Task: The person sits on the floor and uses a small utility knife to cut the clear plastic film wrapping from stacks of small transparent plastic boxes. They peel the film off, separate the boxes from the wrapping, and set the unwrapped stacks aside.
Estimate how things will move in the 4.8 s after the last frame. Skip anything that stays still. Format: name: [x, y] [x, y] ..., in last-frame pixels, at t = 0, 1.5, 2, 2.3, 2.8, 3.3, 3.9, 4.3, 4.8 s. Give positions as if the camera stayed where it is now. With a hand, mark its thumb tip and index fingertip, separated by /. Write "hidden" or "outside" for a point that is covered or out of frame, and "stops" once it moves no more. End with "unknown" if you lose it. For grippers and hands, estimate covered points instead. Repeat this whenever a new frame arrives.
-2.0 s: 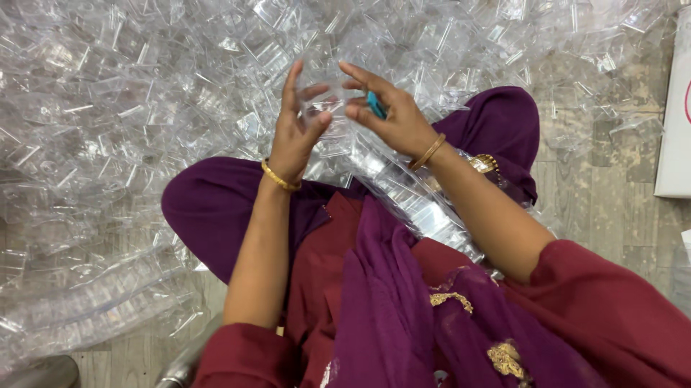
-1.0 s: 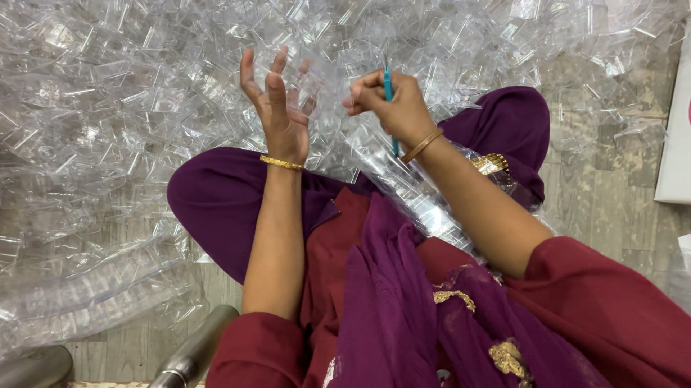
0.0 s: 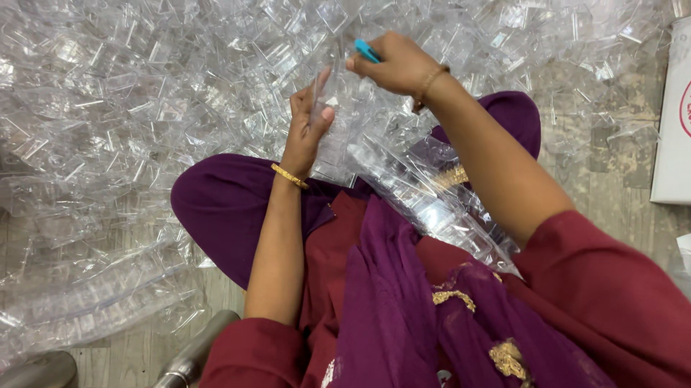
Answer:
teal utility knife: [367, 52] [470, 82] [450, 78] [440, 76] [444, 69] [389, 96] [384, 121] [379, 127] [386, 119]
stack of clear plastic boxes: [337, 113] [279, 82] [302, 103] [301, 104] [325, 124] [331, 131] [323, 156] [323, 158] [327, 151]
left hand: [335, 110]/[324, 69] [287, 97]/[244, 69] [264, 95]/[281, 59] [259, 97]/[291, 67] [307, 95]/[306, 69] [336, 115]/[327, 75] [302, 123]/[344, 109] [301, 127]/[347, 116] [302, 115]/[342, 102]
right hand: [350, 62]/[356, 66] [456, 82]/[455, 50] [562, 66]/[576, 43] [439, 80]/[441, 67] [433, 73]/[434, 61] [351, 108]/[346, 74] [373, 163]/[393, 132] [364, 168]/[395, 140] [364, 157]/[363, 103]

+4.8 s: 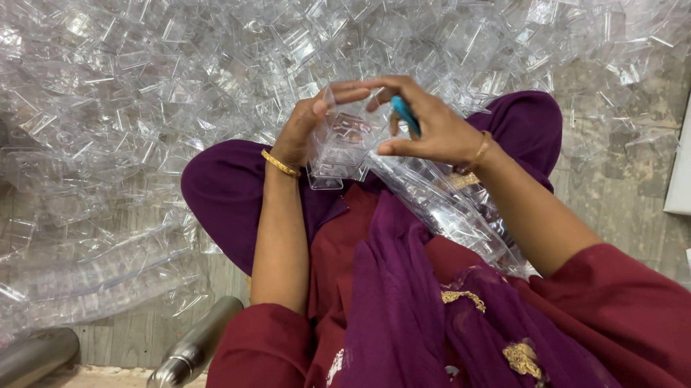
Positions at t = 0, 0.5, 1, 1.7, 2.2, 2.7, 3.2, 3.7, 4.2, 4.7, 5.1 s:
teal utility knife: [405, 113] [402, 122] [418, 100] [410, 116] [468, 69] [460, 65] [414, 38] [457, 30] [485, 25] [441, 63] [447, 55]
stack of clear plastic boxes: [341, 143] [345, 133] [345, 134] [346, 137] [315, 90] [327, 99] [350, 96] [339, 92] [344, 95] [357, 87] [351, 86]
left hand: [319, 105]/[359, 94] [324, 83]/[332, 63] [317, 95]/[358, 87] [319, 96]/[364, 94] [288, 75]/[305, 50] [334, 117]/[310, 68] [357, 139]/[335, 77] [346, 121]/[312, 66] [344, 125]/[317, 66] [350, 128]/[329, 66] [345, 130]/[324, 65]
right hand: [380, 152]/[381, 96] [360, 144]/[369, 82] [414, 104]/[400, 103] [388, 133]/[422, 130] [447, 80]/[463, 68] [448, 68]/[449, 54] [397, 59]/[391, 55] [432, 44]/[440, 33] [457, 32]/[449, 31] [409, 67]/[401, 61] [429, 70]/[429, 54]

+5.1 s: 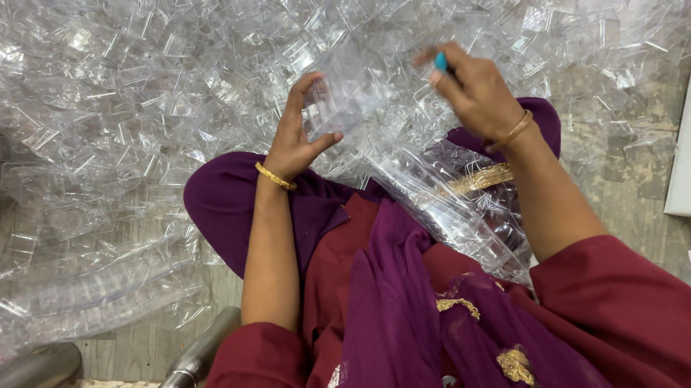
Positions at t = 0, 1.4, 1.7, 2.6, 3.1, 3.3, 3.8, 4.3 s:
teal utility knife: [442, 64] [422, 78] [425, 92] [388, 131] [401, 123] [413, 111] [482, 58] [529, 26]
stack of clear plastic boxes: [348, 95] [350, 135] [348, 135] [344, 79] [350, 80] [355, 79] [354, 83] [360, 85]
left hand: [342, 139]/[320, 75] [307, 158]/[348, 131] [304, 156]/[348, 128] [345, 120]/[317, 73] [349, 125]/[322, 75] [352, 130]/[326, 78] stops
right hand: [425, 79]/[425, 62] [412, 136]/[431, 86] [405, 122]/[438, 102] [367, 139]/[367, 89] [377, 125]/[376, 103] [380, 106]/[384, 74] [456, 53]/[461, 25] [503, 24]/[498, 21]

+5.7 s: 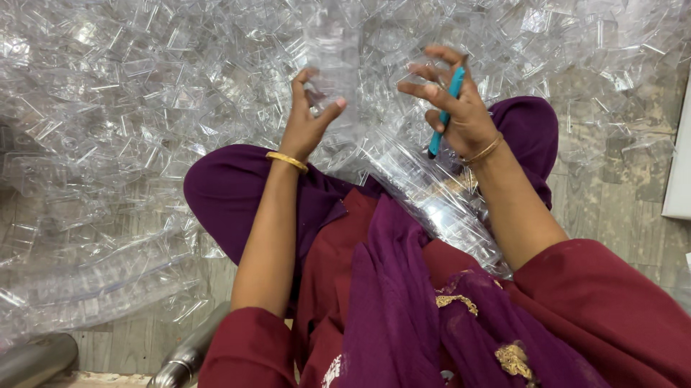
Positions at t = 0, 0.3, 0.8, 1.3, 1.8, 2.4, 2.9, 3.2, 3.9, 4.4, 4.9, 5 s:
teal utility knife: [446, 110] [454, 115] [439, 135] [425, 139] [426, 136] [431, 136] [430, 135] [430, 130] [441, 132] [458, 110] stops
stack of clear plastic boxes: [333, 63] [334, 76] [332, 89] stops
small clear plastic box: [425, 78] [427, 87] [401, 115] [380, 123] [377, 113] [382, 109] [380, 113] [378, 111] [383, 108] [402, 96] [408, 104] [408, 104]
left hand: [345, 103]/[314, 67] [335, 118]/[305, 86] [320, 116]/[314, 103] [347, 104]/[353, 110] [342, 95]/[349, 98] [351, 99]/[360, 96] [350, 101]/[360, 97] [357, 99]/[361, 98] [361, 95]/[363, 85] [377, 106]/[378, 68] [377, 107]/[379, 95] [376, 105]/[379, 98]
right hand: [428, 94]/[434, 50] [437, 101]/[430, 59] [407, 133]/[400, 96] [389, 145]/[384, 101] [388, 142]/[387, 94] [394, 139]/[392, 92] [391, 141]/[391, 89] [388, 146]/[391, 86] [404, 140]/[397, 88] [411, 135]/[420, 63] [408, 142]/[415, 73] [408, 141]/[415, 73]

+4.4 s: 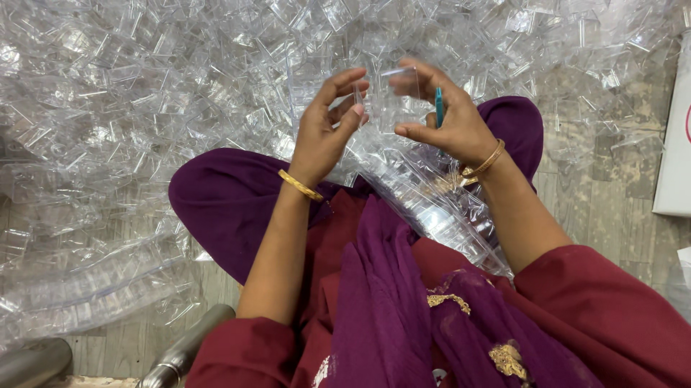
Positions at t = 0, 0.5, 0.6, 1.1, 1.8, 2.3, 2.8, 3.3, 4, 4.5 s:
teal utility knife: [439, 110] [439, 111] [440, 109] [431, 108] [410, 99] [407, 103] [425, 91] [353, 12] [449, 139] [441, 141]
stack of clear plastic boxes: [311, 88] [311, 88] [311, 88] [311, 88] [311, 88] [311, 88] [311, 88] [326, 88] [306, 74] [324, 68]
small clear plastic box: [387, 97] [393, 105] [393, 105] [379, 103] [369, 98] [357, 107] [376, 70] [319, 21] hidden hidden
left hand: [362, 107]/[362, 69] [363, 108]/[365, 97] [362, 107]/[365, 99] [352, 97]/[355, 91] [295, 106]/[275, 89] [341, 133]/[334, 110] [293, 104]/[288, 109] [330, 136]/[302, 74] [281, 95]/[308, 67] [294, 89]/[329, 80]
right hand: [397, 136]/[403, 64] [394, 142]/[398, 74] [394, 142]/[398, 74] [385, 139]/[388, 73] [377, 131]/[372, 60] [373, 134]/[370, 78] [387, 84]/[399, 36] [333, 39]/outside [439, 121]/[452, 89] [350, 140]/[340, 98]

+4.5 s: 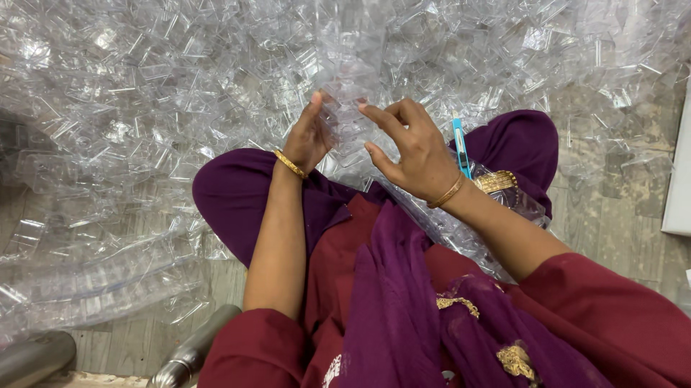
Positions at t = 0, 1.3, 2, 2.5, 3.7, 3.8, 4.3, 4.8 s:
stack of clear plastic boxes: [351, 75] [350, 80] [344, 82] [346, 77] [331, 47] [320, 45] [272, 52] [340, 72]
small clear plastic box: hidden hidden hidden hidden [409, 41] [409, 41] [358, 130] [353, 134]
left hand: [314, 95]/[347, 88] [313, 98]/[340, 93] [309, 96]/[329, 100] [308, 97]/[330, 100] [346, 116]/[309, 69] [343, 116]/[303, 70] [325, 122]/[291, 72] [360, 150]/[347, 106]
right hand: [368, 146]/[363, 105] [368, 145]/[359, 117] [360, 153]/[351, 113] [360, 149]/[350, 112] [430, 56]/[421, 13] [433, 55]/[417, 13] [364, 153]/[367, 108] [362, 152]/[363, 101]

